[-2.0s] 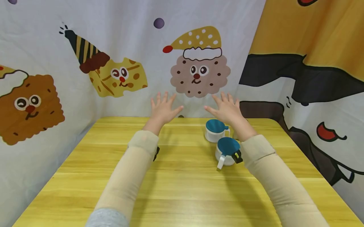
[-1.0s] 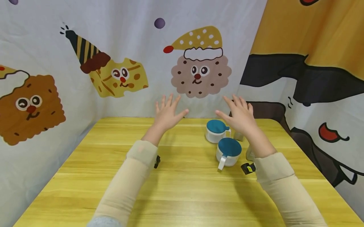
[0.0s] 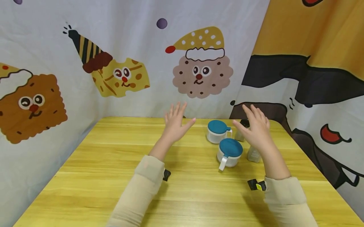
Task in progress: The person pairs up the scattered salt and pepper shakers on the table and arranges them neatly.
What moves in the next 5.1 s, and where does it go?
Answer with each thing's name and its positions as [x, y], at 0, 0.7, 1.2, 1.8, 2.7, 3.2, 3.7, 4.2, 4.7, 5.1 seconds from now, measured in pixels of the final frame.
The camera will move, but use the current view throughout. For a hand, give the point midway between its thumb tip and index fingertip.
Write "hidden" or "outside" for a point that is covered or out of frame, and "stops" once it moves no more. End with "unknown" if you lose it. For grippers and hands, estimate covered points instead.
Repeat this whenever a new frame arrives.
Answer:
left hand: [192, 110] [199, 117] [202, 120] [206, 125] [215, 131] [219, 134] [224, 139] [226, 142] [226, 145] [226, 145]
right hand: [241, 113] [248, 118] unknown

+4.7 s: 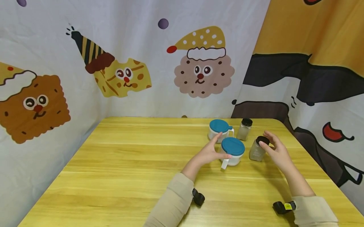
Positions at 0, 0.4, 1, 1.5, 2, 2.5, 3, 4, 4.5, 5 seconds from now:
left hand: [228, 143] [228, 144] [230, 146] [230, 146] [231, 147] [231, 147] [231, 148] [232, 149] stops

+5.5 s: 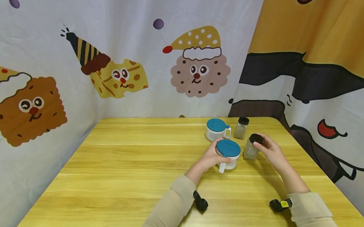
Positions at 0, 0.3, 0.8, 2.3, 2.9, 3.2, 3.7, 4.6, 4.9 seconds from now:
white seasoning cup with blue lid: [227, 154] [226, 152] [224, 150] [215, 144] [213, 143] [211, 143] [206, 143] [195, 143] [191, 142]
glass shaker with black cap: [253, 146] [252, 147] [252, 146] [249, 145] [247, 145] [245, 145] [241, 144] [229, 141] [225, 140]
left hand: [229, 149] [228, 148] [224, 144] [215, 139] [213, 138] [212, 138] [206, 138] [195, 137] [191, 137]
right hand: [257, 138] [257, 138] [257, 138] [252, 138] [250, 138] [248, 138] [244, 136] [232, 134] [227, 132]

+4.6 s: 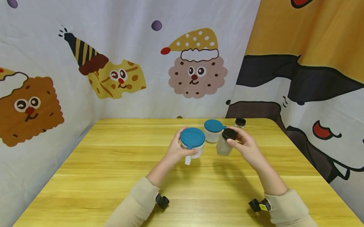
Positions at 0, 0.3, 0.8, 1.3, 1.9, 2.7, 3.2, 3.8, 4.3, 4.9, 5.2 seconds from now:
white seasoning cup with blue lid: [192, 143] [188, 143] [180, 143] [170, 144] [158, 146] [150, 147] [145, 147] [143, 149] [136, 152] [135, 155] [136, 156]
glass shaker with black cap: [226, 142] [221, 140] [214, 139] [205, 140] [195, 140] [180, 146] [175, 148] [170, 149] [168, 153] stops
left hand: [192, 138] [188, 137] [180, 138] [170, 140] [157, 142] [148, 143] [144, 143] [141, 144] [134, 148] [133, 151] [133, 153]
right hand: [229, 134] [224, 132] [216, 132] [207, 132] [196, 133] [180, 139] [174, 141] [169, 142] [167, 146] stops

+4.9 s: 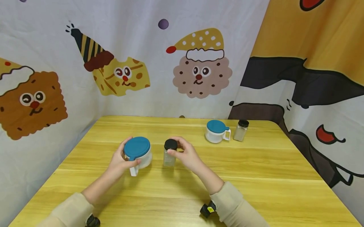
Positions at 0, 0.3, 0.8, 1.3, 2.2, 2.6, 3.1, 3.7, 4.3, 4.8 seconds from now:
white seasoning cup with blue lid: [138, 153] [138, 154] [139, 156] [139, 157] [139, 160] [138, 161] stops
glass shaker with black cap: [170, 153] [169, 153] [168, 154] [165, 156] [163, 158] [163, 159] [162, 160] stops
left hand: [136, 149] [136, 150] [137, 153] [137, 154] [137, 156] [136, 157] [136, 159] [136, 160] [135, 159] [134, 157]
right hand: [169, 145] [168, 145] [166, 147] [164, 149] [161, 152] [161, 152] [160, 154] [159, 155] [158, 156] [159, 153]

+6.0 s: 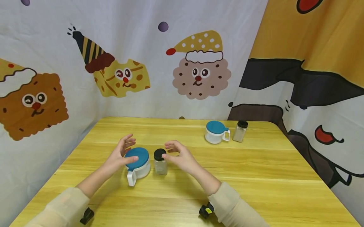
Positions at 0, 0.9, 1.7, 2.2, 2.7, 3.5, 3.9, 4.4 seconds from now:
left hand: [135, 146] [139, 142] [147, 141] [150, 138] [153, 136] [162, 130] [169, 129] [178, 126]
right hand: [164, 150] [172, 147] [183, 146] [189, 145] [199, 143] [213, 141] [217, 138] [224, 133]

